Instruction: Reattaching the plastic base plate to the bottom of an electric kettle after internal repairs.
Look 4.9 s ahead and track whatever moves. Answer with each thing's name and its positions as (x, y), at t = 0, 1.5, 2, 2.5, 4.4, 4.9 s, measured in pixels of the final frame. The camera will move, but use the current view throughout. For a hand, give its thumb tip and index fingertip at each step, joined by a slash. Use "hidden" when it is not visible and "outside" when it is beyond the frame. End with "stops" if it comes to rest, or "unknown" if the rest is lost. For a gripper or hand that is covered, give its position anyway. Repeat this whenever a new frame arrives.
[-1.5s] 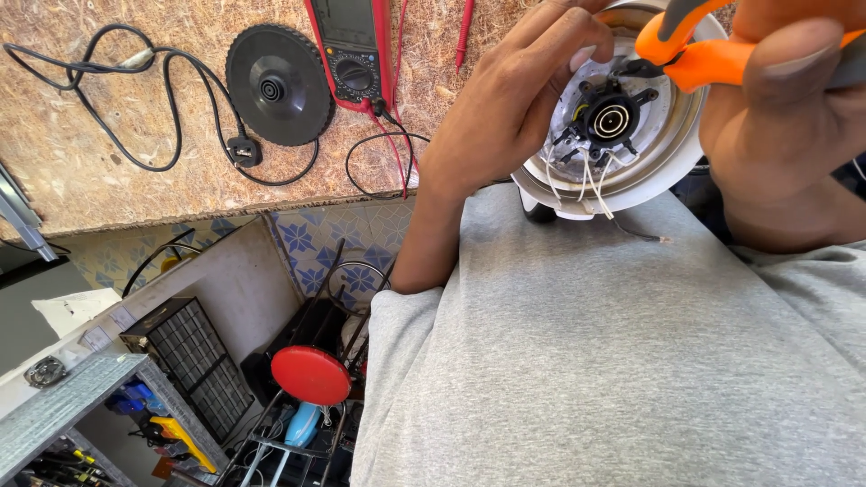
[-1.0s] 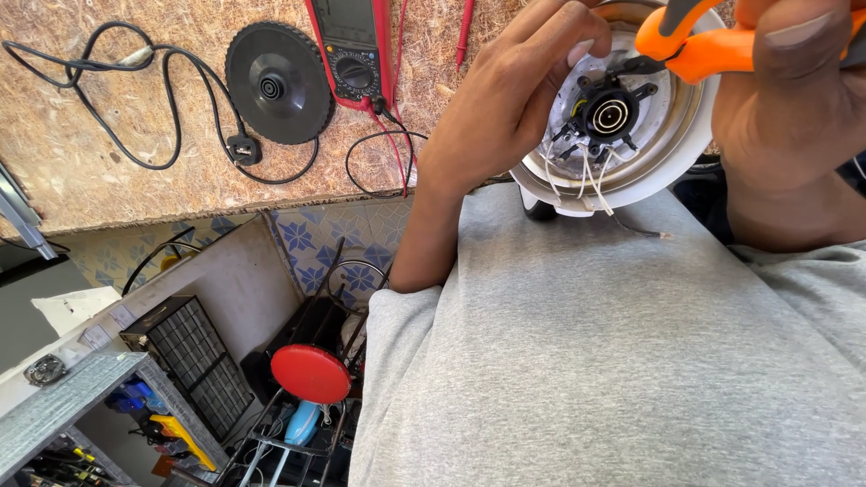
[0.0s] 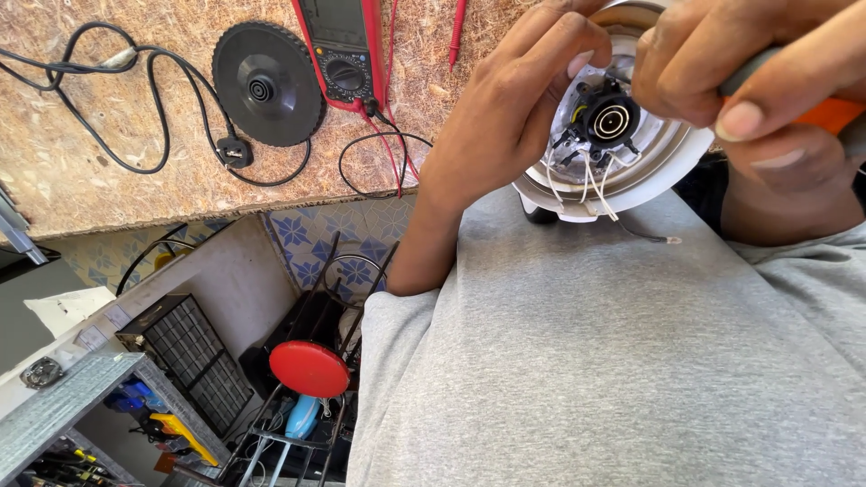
white electric kettle: (612, 119) (630, 115) (628, 114) (606, 126) (613, 115) (612, 120)
orange-handled pliers: (798, 101) hidden hidden (784, 49) hidden hidden
left hand: (578, 58)/(599, 71) (585, 43)/(607, 59) (582, 50)/(614, 50) (573, 55)/(588, 63) (569, 40)/(587, 55) (570, 45)/(589, 60)

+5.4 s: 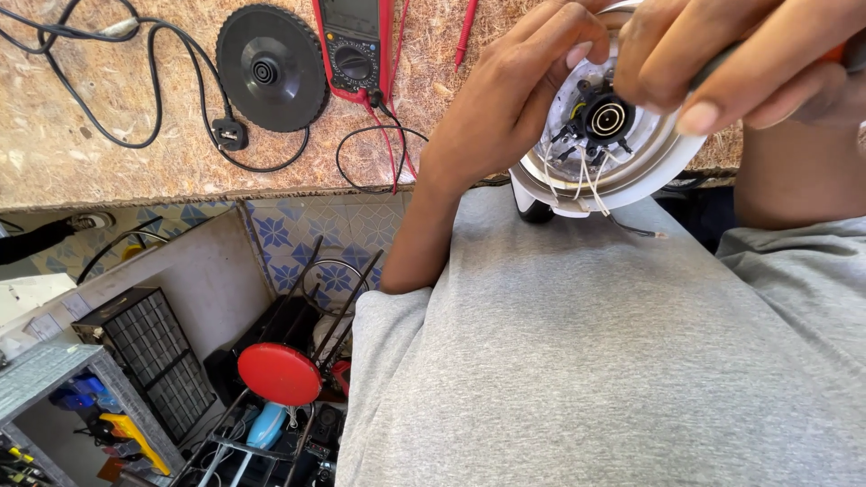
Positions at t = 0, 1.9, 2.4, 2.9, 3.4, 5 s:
orange-handled pliers: (758, 57) hidden hidden (732, 60) (747, 80) hidden
left hand: (581, 47)/(595, 68) (614, 40)/(628, 52) (611, 41)/(622, 57) (603, 46)/(611, 66) (591, 50)/(642, 12) (587, 29)/(603, 53)

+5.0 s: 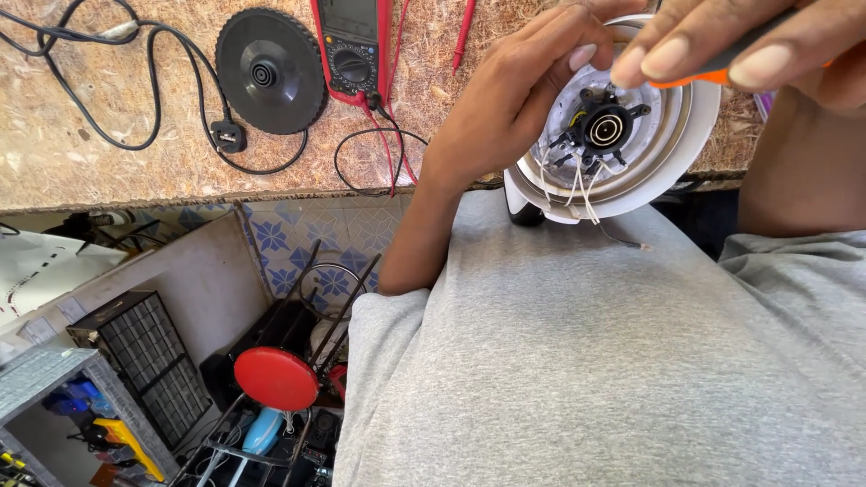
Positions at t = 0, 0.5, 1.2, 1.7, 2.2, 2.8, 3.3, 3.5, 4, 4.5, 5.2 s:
white electric kettle: (612, 124) (610, 130) (601, 134) (599, 122) (605, 121) (614, 128) (605, 129) (605, 130) (595, 130) (601, 125) (612, 124)
orange-handled pliers: hidden hidden (821, 74) (702, 89) (711, 81) (739, 88) (750, 87) (750, 85) (827, 98) (771, 89) (723, 86)
left hand: (589, 48)/(604, 69) (595, 49)/(607, 74) (586, 54)/(633, 15) (570, 44)/(585, 70) (585, 37)/(598, 62) (599, 41)/(610, 67) (582, 40)/(604, 65) (585, 43)/(610, 62) (580, 43)/(603, 58) (582, 43)/(592, 69) (592, 45)/(605, 69)

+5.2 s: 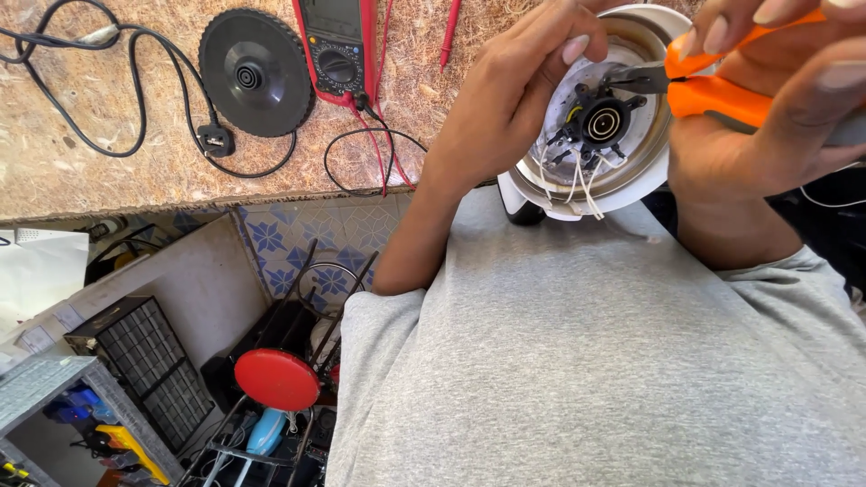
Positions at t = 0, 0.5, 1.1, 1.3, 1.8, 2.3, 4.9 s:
white electric kettle: (599, 119) (597, 138) (587, 151) (582, 150) (579, 149) (577, 147) (524, 84)
orange-handled pliers: (710, 78) (801, 105) hidden hidden hidden hidden hidden
left hand: (577, 40)/(591, 64) (587, 54)/(596, 80) (595, 65)/(649, 42) (593, 62)/(621, 78) (593, 61)/(647, 38) (596, 53)/(609, 84) (419, 42)/(438, 40)
right hand: (853, 59)/(815, 19) (808, 142)/(718, 109) (803, 151)/(689, 157) (805, 160)/(682, 168) (797, 164)/(674, 175) (734, 200)/(647, 203) unknown

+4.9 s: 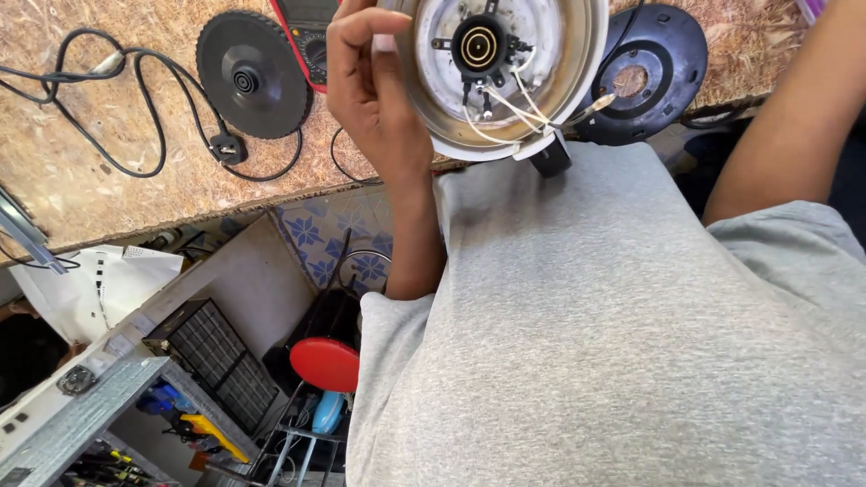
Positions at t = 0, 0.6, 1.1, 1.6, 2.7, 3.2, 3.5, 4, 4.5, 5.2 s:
white electric kettle: (498, 61) (491, 62) (491, 78) (485, 78) (490, 58) (466, 70) (466, 67) (481, 62) (485, 63) (463, 64)
left hand: (379, 35)/(400, 29) (399, 42)/(414, 19) (390, 45)/(368, 5) (395, 45)/(389, 19) (400, 49)/(410, 52) (361, 58)/(381, 61) (349, 59)/(363, 45) (333, 73)/(360, 58) (382, 105)/(356, 34) outside

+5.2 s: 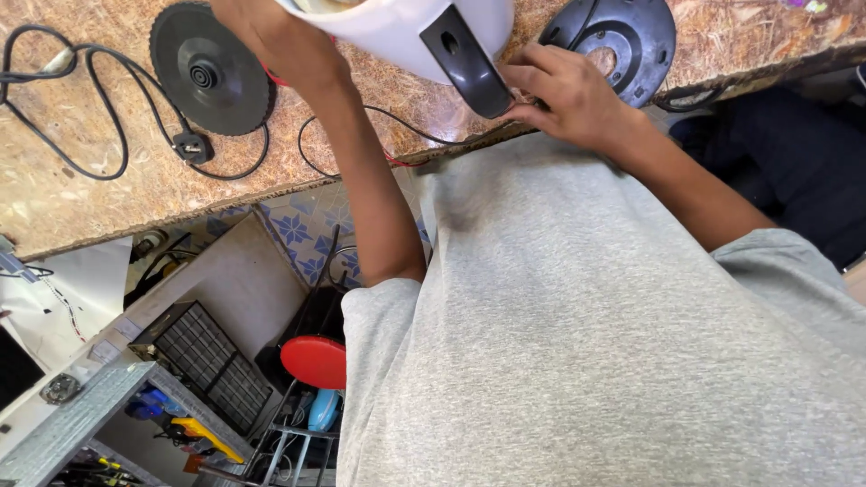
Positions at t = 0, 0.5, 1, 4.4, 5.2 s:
white electric kettle: (426, 34) (434, 39) (482, 29) (442, 35) (447, 32)
left hand: outside (316, 1)/outside (311, 48)/(306, 6) (370, 17)/(357, 4) (380, 8)/outside
right hand: (504, 117)/(501, 72) (510, 100)/(511, 74) (555, 69)/(550, 62) outside outside

